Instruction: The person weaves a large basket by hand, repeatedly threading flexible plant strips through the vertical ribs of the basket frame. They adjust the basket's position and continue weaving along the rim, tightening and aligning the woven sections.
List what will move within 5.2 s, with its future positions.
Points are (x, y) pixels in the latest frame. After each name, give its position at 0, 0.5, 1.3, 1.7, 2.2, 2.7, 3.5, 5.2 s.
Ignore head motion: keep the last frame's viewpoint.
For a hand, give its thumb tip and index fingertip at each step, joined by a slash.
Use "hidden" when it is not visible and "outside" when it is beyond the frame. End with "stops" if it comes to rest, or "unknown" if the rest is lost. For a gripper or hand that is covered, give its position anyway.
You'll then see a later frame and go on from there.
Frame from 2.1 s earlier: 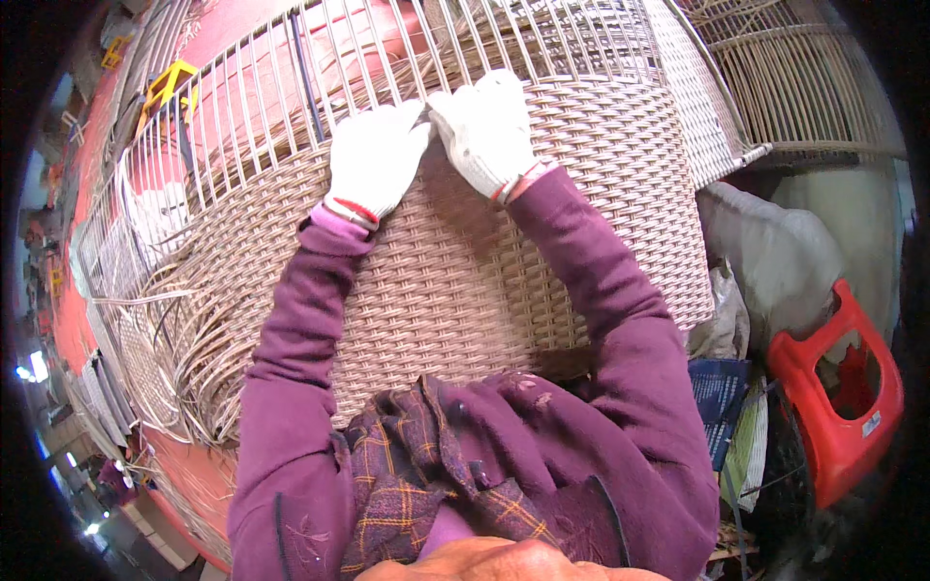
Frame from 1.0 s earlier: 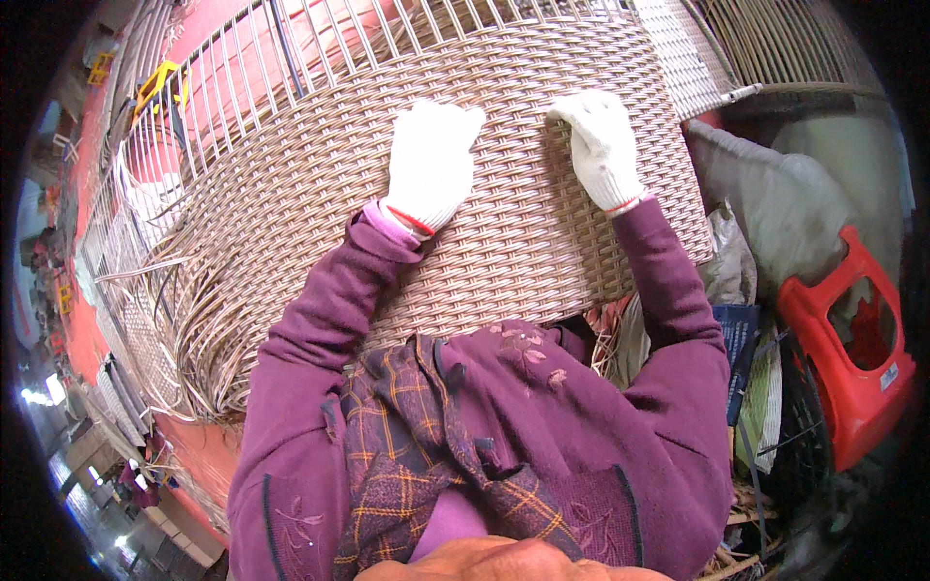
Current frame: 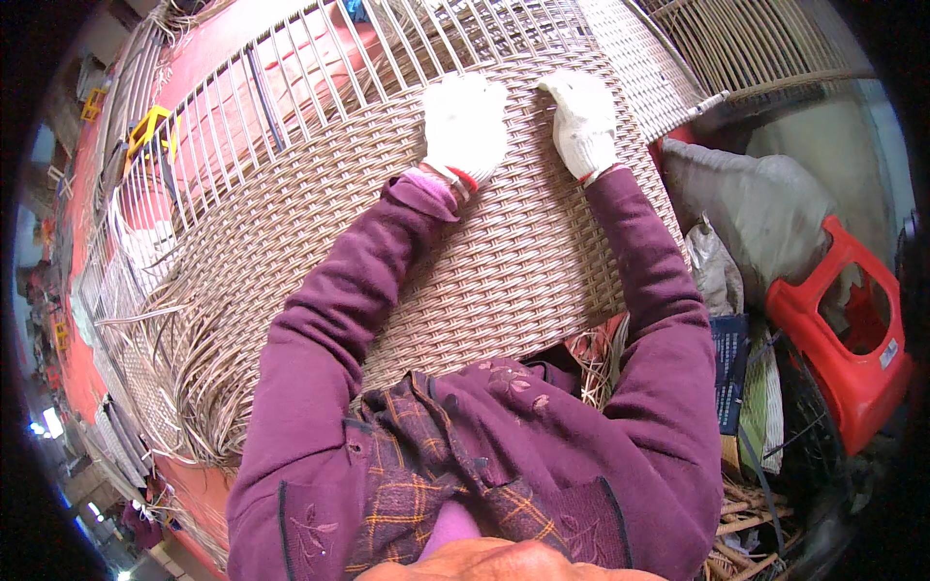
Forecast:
partly woven wicker panel on metal frame: (392, 189) (392, 189) (392, 189) (392, 189) (392, 189) (392, 189) (295, 277) (285, 293)
left hand: (496, 116)/(499, 97) (491, 107)/(495, 88) (504, 98)/(495, 68) (506, 191)/(512, 169) (352, 128)/(331, 110) (203, 216)/(185, 210) (214, 406)/(184, 388) (253, 456)/(263, 455)
right hand: (559, 101)/(543, 86) (557, 89)/(543, 75) (527, 91)/(521, 68) (550, 152)/(530, 140) (410, 120)/(385, 97) (355, 131)/(327, 106) (246, 183)/(248, 167) (238, 206)/(240, 192)

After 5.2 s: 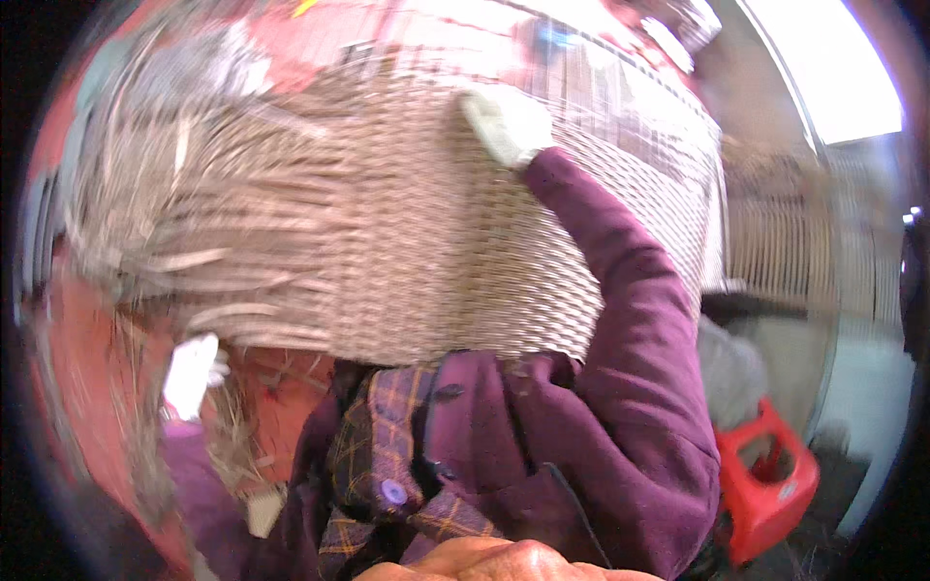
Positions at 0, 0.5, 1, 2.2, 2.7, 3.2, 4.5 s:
partly woven wicker panel on metal frame: (421, 203) (433, 198) (321, 171) (350, 175) (283, 179) stops
bunch of long loose wicker strips: (218, 218) (218, 218) (218, 218) (218, 218) (152, 275) (75, 331) (121, 230)
left hand: (204, 340)/(213, 347) (223, 329)/(204, 297) (245, 314)/(267, 307) (201, 320)/(217, 319) (214, 357)/(201, 333) (172, 254)/(157, 203) unknown
right hand: (469, 104)/(466, 95) (463, 79)/(469, 75) (503, 71)/(513, 78) (482, 96)/(498, 83) (316, 106)/(334, 60) (235, 192)/(231, 159) (178, 3)/outside

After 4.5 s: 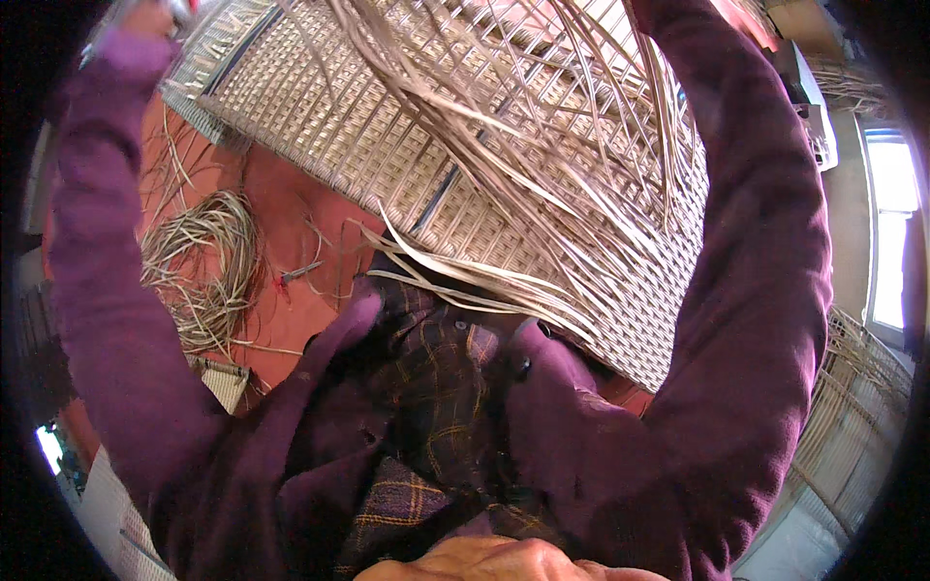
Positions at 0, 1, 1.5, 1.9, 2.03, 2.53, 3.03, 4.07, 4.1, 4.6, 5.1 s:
partly woven wicker panel on metal frame: (567, 167) (641, 229) (645, 237) (596, 233) (579, 232) (555, 220) (262, 136) (262, 136) (262, 136) (262, 136) (310, 97)
bunch of long loose wicker strips: (472, 123) (452, 130) (468, 76) (486, 77) (484, 86) (459, 105) (414, 110) (359, 80) (353, 79) (316, 88) (316, 88)
right hand: outside (560, 348)/(556, 351) (610, 345)/(597, 321) (640, 350)/(634, 331) (643, 348)/(639, 333) (615, 343)/(607, 345) (527, 185)/(561, 134) (377, 123)/(378, 76) (375, 124)/(372, 78) (284, 227)/(266, 180) (281, 232)/(250, 205)

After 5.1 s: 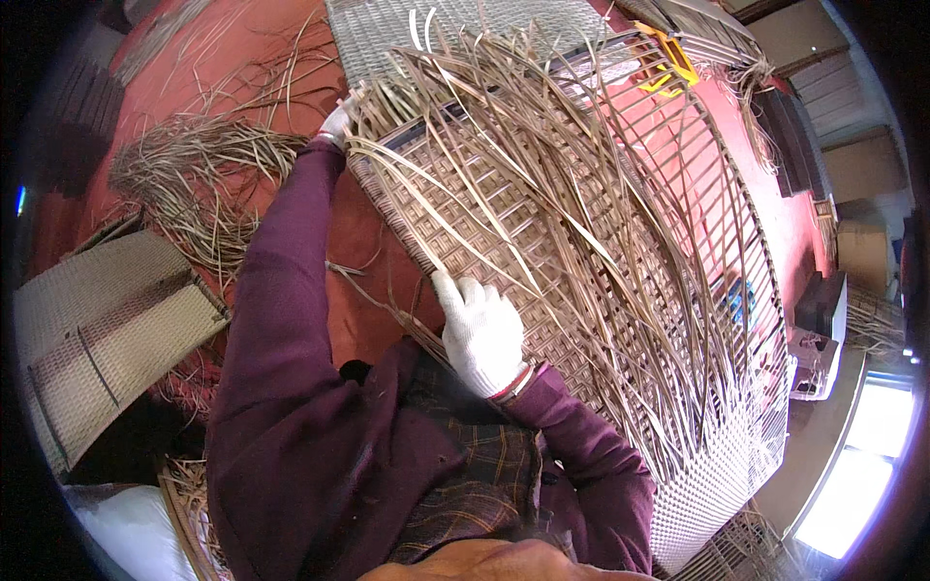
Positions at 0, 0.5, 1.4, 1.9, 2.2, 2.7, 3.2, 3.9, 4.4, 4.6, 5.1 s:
partly woven wicker panel on metal frame: (625, 283) (629, 296) (631, 352) stops
bunch of long loose wicker strips: (574, 211) (574, 211) (574, 211) (574, 211) (574, 211) (634, 329) (696, 458) stops
pair of thin wicker weaving strips: (407, 320) (407, 320) (407, 320) (407, 320) (574, 429) (542, 401) (554, 420) (560, 440) (554, 423) (554, 423) (602, 462)
left hand: (358, 90)/(372, 89) (354, 111)/(365, 115) (294, 88)/(289, 87) (530, 417)/(572, 394) (552, 409)/(561, 401) (596, 280)/(581, 265) (607, 418)/(625, 405) (611, 462)/(620, 444) (666, 294)/(667, 285) (743, 75)/(747, 74) (594, 487)/(612, 483)
right hand: (453, 315)/(443, 270) (456, 331)/(436, 292) (475, 291)/(469, 252) (658, 417)/(667, 402) (572, 471)/(569, 459) (604, 469)/(600, 456) (605, 475)/(598, 471) (602, 473)/(587, 477) (613, 481)/(628, 478) (612, 483)/(623, 477) (680, 507)/(686, 499)

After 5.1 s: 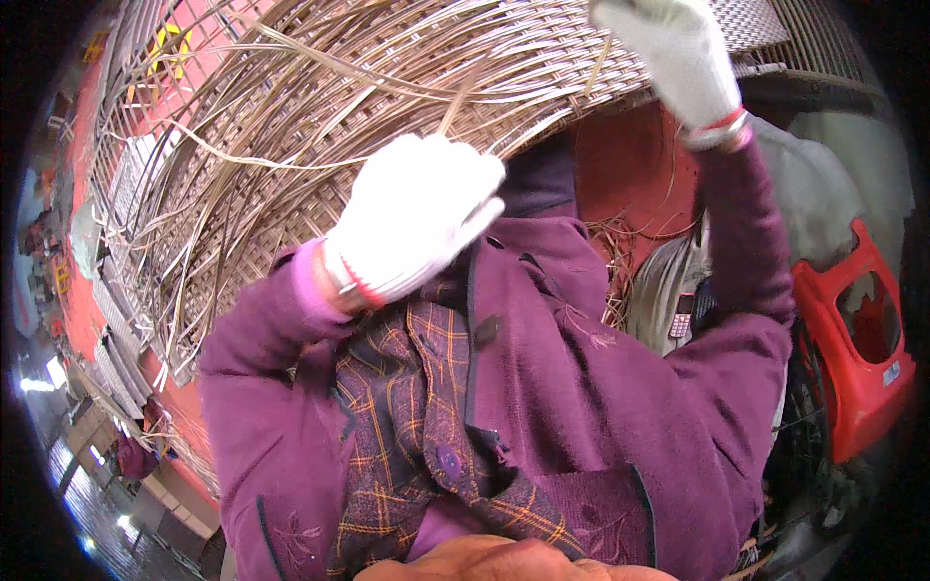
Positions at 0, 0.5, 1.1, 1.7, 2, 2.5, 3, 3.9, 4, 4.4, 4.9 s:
pair of thin wicker weaving strips: (509, 142) (521, 134) (459, 178) (345, 214) (305, 272) (326, 272) (396, 233) (367, 200) (384, 197) (399, 231) (618, 169)
left hand: (485, 199)/(483, 170) (493, 165)/(491, 155) (404, 232)/(402, 230) (358, 331)/(356, 309) (337, 283)/(328, 229) (252, 323)/(234, 308) (236, 295)/(257, 289) (406, 263)/(410, 247) (351, 260)/(360, 235) (339, 240)/(347, 228) (398, 230)/(398, 215)
right hand: (619, 21)/(610, 7) outside (524, 145)/(510, 134) (373, 215)/(383, 206) (313, 270)/(329, 272) (350, 274)/(376, 282) (606, 164)/(618, 170) (345, 234)/(344, 235) (357, 233)/(361, 234) (366, 247)/(377, 271) (416, 246)/(421, 254)

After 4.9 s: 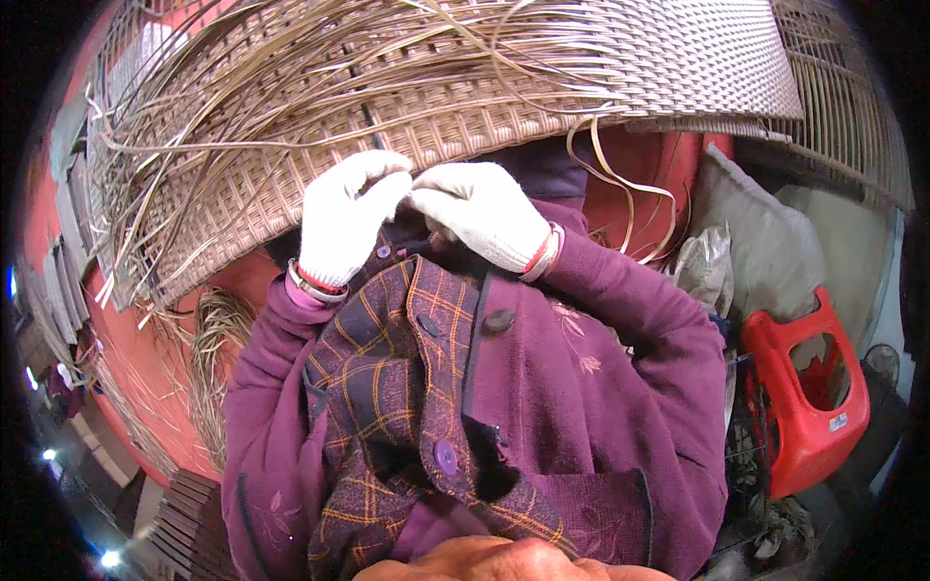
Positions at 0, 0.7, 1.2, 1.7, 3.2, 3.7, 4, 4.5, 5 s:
pair of thin wicker weaving strips: (625, 182) (605, 188) (581, 144) (624, 167) (544, 123) (569, 118) (583, 168) (598, 181) (620, 159)
left hand: (402, 180)/(404, 165) (574, 113)/(568, 99) (591, 96)/(594, 89) (545, 144)/(530, 140) (526, 118)/(537, 99) (533, 116)/(537, 93) (546, 95)/(535, 118) (554, 104)/(544, 108) (605, 115)/(599, 105)
right hand: (419, 199)/(418, 210) (615, 135)/(614, 134) (536, 192)/(537, 191) (548, 171)/(551, 164) (548, 136)/(549, 125) (567, 108)/(570, 105) (564, 96)/(564, 96) (617, 95)/(619, 94) (527, 201)/(528, 200)

